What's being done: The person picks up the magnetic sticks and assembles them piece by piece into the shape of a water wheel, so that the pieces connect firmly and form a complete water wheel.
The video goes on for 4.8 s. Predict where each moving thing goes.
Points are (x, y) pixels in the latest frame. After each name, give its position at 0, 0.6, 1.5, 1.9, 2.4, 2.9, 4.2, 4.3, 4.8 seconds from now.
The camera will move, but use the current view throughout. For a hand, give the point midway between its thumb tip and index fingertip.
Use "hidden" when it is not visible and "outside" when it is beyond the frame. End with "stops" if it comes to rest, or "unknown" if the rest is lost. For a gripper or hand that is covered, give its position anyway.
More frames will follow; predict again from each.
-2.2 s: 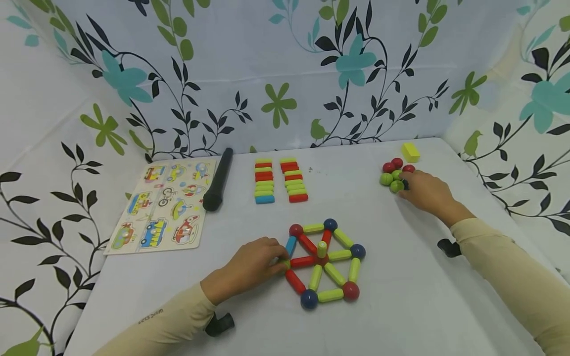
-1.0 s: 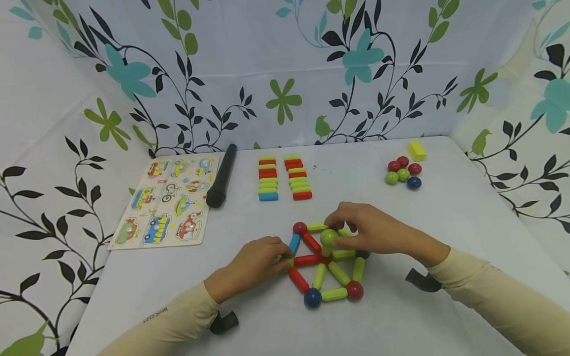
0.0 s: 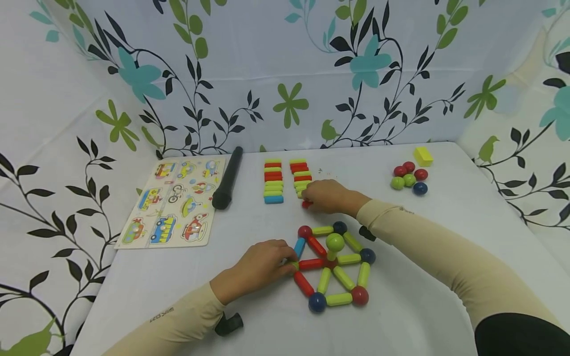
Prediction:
red magnetic stick: (306, 204) (336, 210) (343, 215) stops
green magnetic stick: (301, 195) (301, 195) (301, 195) (301, 195) (307, 195) (322, 190) (340, 221) stops
right hand: (303, 207) (330, 211) (339, 217) (321, 189) (306, 199) (318, 193) (365, 178) (375, 172) (410, 186)

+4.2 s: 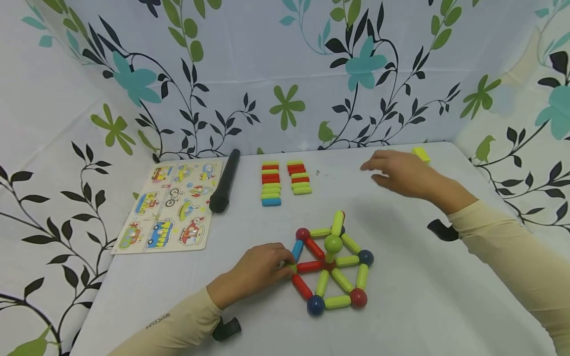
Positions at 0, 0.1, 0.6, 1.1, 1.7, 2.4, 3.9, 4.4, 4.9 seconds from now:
dark blue magnetic ball: (417, 189) (417, 189) (416, 191) (406, 179) (342, 205) stops
green magnetic stick: (302, 190) (302, 190) (302, 190) (302, 190) (302, 190) (302, 190) (301, 192) (323, 194) (366, 233)
right hand: (362, 179) (372, 173) (407, 186) (390, 183) (336, 206) (332, 209) (300, 196) (323, 197) (360, 234)

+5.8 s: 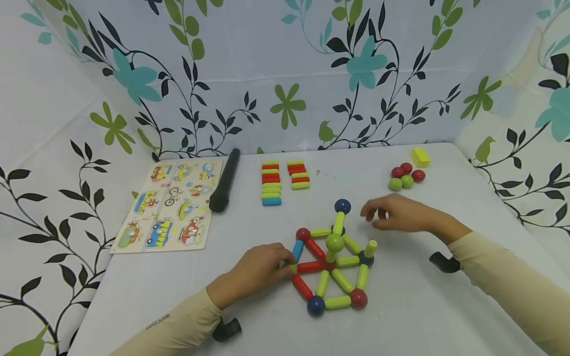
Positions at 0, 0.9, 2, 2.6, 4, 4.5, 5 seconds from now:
green magnetic stick: (301, 185) (301, 187) (368, 228) (353, 244) (355, 243) stops
green magnetic ball: (395, 184) (395, 184) (395, 184) (395, 184) (379, 231) (375, 237) (377, 238)
right hand: (359, 219) (301, 190) (363, 231) (348, 247) (372, 229) (363, 240) (358, 243)

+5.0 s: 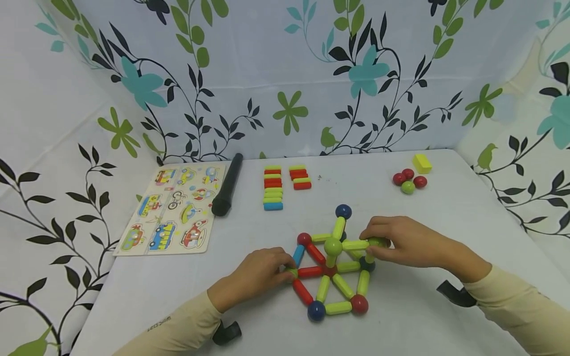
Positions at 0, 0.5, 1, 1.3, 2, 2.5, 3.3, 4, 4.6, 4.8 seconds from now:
red magnetic stick: (302, 186) (302, 186) (302, 186) (302, 186) (332, 191) (363, 224) (359, 227) stops
right hand: (359, 248) (362, 202) (308, 189) (300, 191) (329, 195) (354, 219) (345, 216) (383, 228) (363, 237) (365, 241)

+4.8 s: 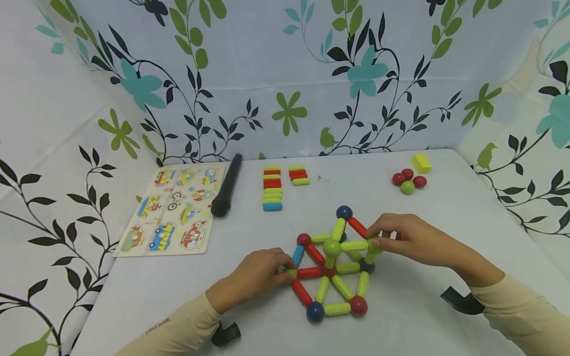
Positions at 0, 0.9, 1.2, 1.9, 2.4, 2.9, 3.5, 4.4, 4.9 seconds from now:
light blue magnetic stick: (273, 207) (279, 207) (278, 211) (306, 229) stops
green magnetic stick: (273, 201) (273, 201) (273, 201) (273, 201) (274, 203) (276, 204) (291, 210) (322, 238) (316, 234)
left hand: (291, 274) (276, 210) (273, 214) (302, 232) (289, 217) (268, 206) (286, 214) (310, 241) (287, 276)
right hand: (363, 242) (389, 265) (386, 268) (380, 269) (378, 271) (378, 271) (377, 272) (385, 250) (405, 186)

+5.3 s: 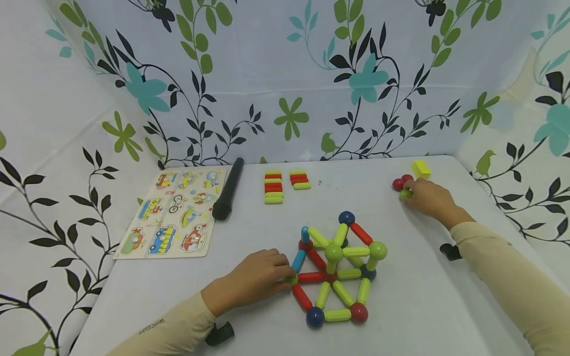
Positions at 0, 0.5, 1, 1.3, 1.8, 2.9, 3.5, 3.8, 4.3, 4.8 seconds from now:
green magnetic ball: (405, 196) (331, 181) (303, 223) stops
green magnetic stick: (302, 186) (302, 186) (302, 186) (302, 186) (302, 186) (304, 189) (318, 199) (323, 218) stops
right hand: (400, 196) (326, 183) (295, 224) (296, 221) (342, 202) (300, 191) (311, 202) (316, 220) stops

